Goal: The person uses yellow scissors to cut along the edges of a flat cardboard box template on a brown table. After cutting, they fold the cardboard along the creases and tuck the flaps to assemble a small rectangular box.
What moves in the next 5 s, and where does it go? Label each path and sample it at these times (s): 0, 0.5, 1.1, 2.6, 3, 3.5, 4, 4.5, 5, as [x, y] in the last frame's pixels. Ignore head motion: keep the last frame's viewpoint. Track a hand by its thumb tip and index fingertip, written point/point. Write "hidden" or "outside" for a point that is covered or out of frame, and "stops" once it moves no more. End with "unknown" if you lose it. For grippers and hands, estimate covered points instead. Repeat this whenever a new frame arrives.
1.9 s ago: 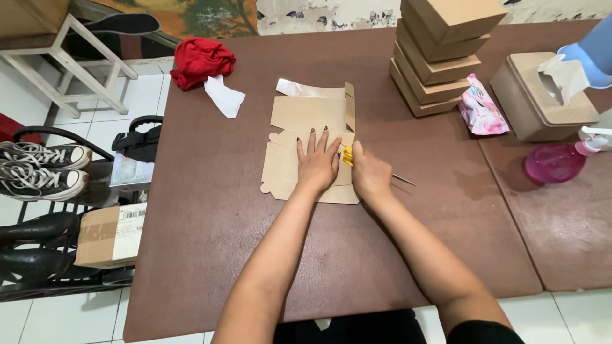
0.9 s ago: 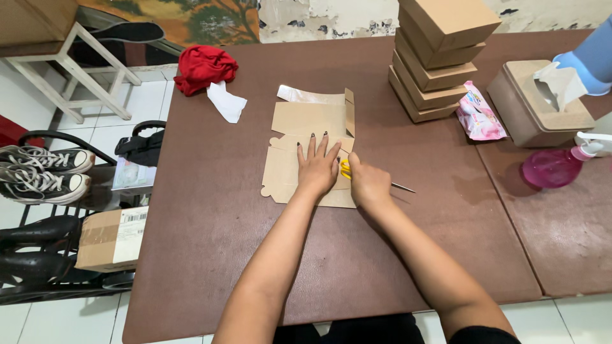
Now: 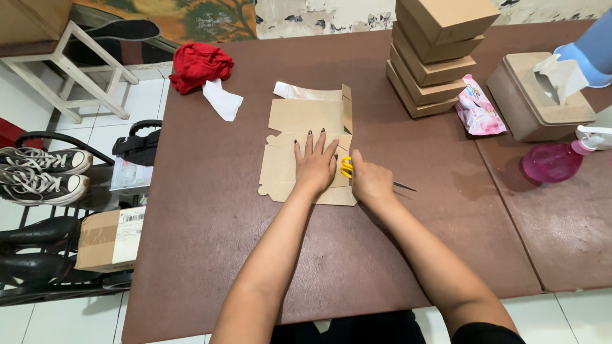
yellow-handled scissors: [357, 171] [356, 172] [359, 171] [382, 184] [378, 186] stops
right hand: [357, 171]/[358, 162] [358, 173]/[357, 163] [360, 168]/[358, 160] [365, 191]/[369, 180] [361, 194]/[366, 183] [362, 193]/[367, 187] [360, 193]/[368, 185] [361, 191]/[366, 183] [358, 193]/[366, 188]

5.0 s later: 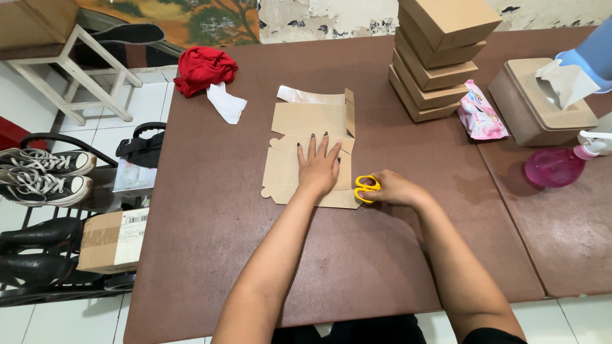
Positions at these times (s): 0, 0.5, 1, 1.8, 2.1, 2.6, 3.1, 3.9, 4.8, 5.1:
yellow-handled scissors: [377, 189] [375, 188] [377, 182] [377, 192] [374, 194] [375, 189] [373, 193] [377, 175] [361, 183] [358, 166]
left hand: [336, 162]/[338, 142] [336, 162]/[338, 142] [336, 162]/[338, 141] [336, 160]/[336, 140] [340, 182]/[343, 156] [344, 172]/[346, 149] [338, 170]/[345, 151] [342, 193]/[342, 153] [338, 196]/[339, 151] [338, 196]/[340, 150]
right hand: [360, 195]/[368, 190] [357, 194]/[367, 191] [358, 184]/[361, 180] [361, 199]/[363, 176] [361, 205]/[369, 184] [359, 197]/[366, 179] [360, 200]/[356, 183] [362, 172]/[376, 165] [363, 184]/[364, 176] [358, 163]/[358, 155]

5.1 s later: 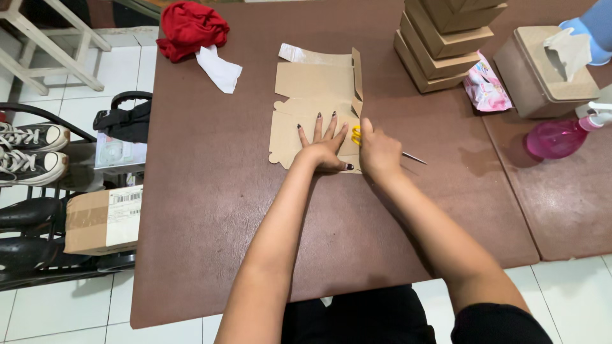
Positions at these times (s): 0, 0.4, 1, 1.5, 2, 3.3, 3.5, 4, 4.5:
yellow-handled scissors: [367, 140] [366, 135] [366, 134] [367, 150] [371, 161] [397, 148] [419, 137] stops
flat cardboard box template: [317, 110] [315, 108] [315, 109] [316, 109] [316, 108] [321, 110] [323, 112] [321, 102] [323, 132]
left hand: [344, 172]/[345, 124] [346, 171]/[344, 123] [343, 170]/[344, 123] [344, 169]/[343, 123] [342, 170]/[343, 123] [348, 165]/[342, 125] [353, 135]/[333, 106] [349, 118]/[346, 110] [258, 131]/[267, 123]
right hand: [367, 138]/[367, 129] [368, 134]/[365, 124] [365, 130]/[364, 120] [369, 147]/[366, 136] [372, 163]/[369, 151] [390, 143]/[399, 131] [410, 133]/[426, 122] stops

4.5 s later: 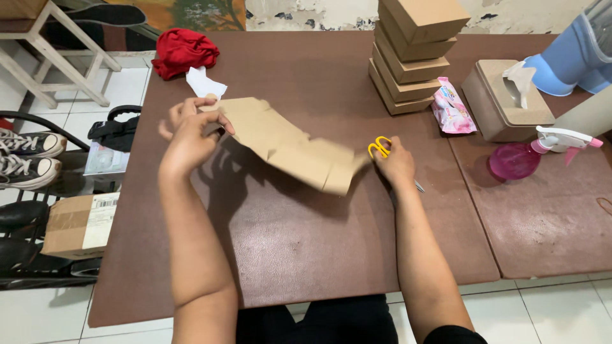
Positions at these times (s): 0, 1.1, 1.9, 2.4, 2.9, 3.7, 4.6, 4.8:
yellow-handled scissors: [385, 155] [383, 155] [352, 147] [344, 137] [343, 141] [326, 143] [332, 139] [332, 130]
flat cardboard box template: [282, 143] [299, 195] [307, 195] [307, 196] [306, 194] [307, 191] [307, 200] [307, 202]
left hand: [222, 139]/[229, 132] [270, 155]/[264, 117] [323, 160]/[313, 135] [325, 156]/[320, 133] [325, 156]/[318, 129] [323, 155]/[313, 122] [324, 157]/[315, 130] [323, 159]/[314, 132]
right hand: [376, 152]/[388, 145] [374, 153]/[385, 143] [343, 147]/[350, 132] [335, 140]/[340, 126] [335, 141]/[339, 127] [319, 145]/[321, 128] [331, 144]/[332, 132] [331, 133]/[331, 121]

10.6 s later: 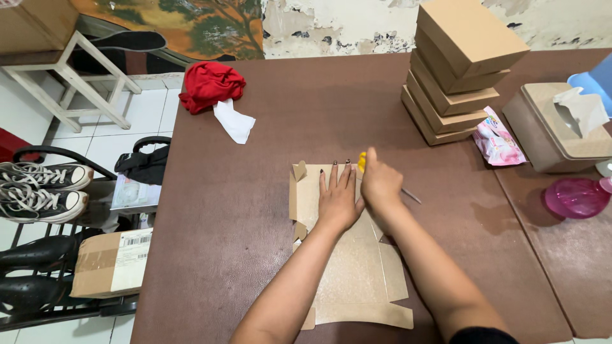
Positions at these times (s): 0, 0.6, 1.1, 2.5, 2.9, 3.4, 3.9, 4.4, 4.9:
yellow-handled scissors: [371, 169] [370, 172] [370, 176] [420, 184] [396, 194] [405, 191] [399, 199] [373, 224] [396, 208]
left hand: [364, 198]/[351, 167] [362, 198]/[352, 167] [363, 198]/[351, 167] [365, 196]/[367, 171] [365, 195]/[366, 174] [364, 191]/[367, 168] [364, 197]/[367, 176] [356, 178]/[353, 161] [359, 191]/[359, 172]
right hand: [370, 169]/[372, 158] [370, 172]/[371, 157] [369, 175]/[371, 165] [408, 189]/[424, 169] [394, 197]/[396, 183] [402, 193]/[404, 182] [388, 204]/[390, 189] [374, 231]/[369, 195] [382, 217]/[390, 188]

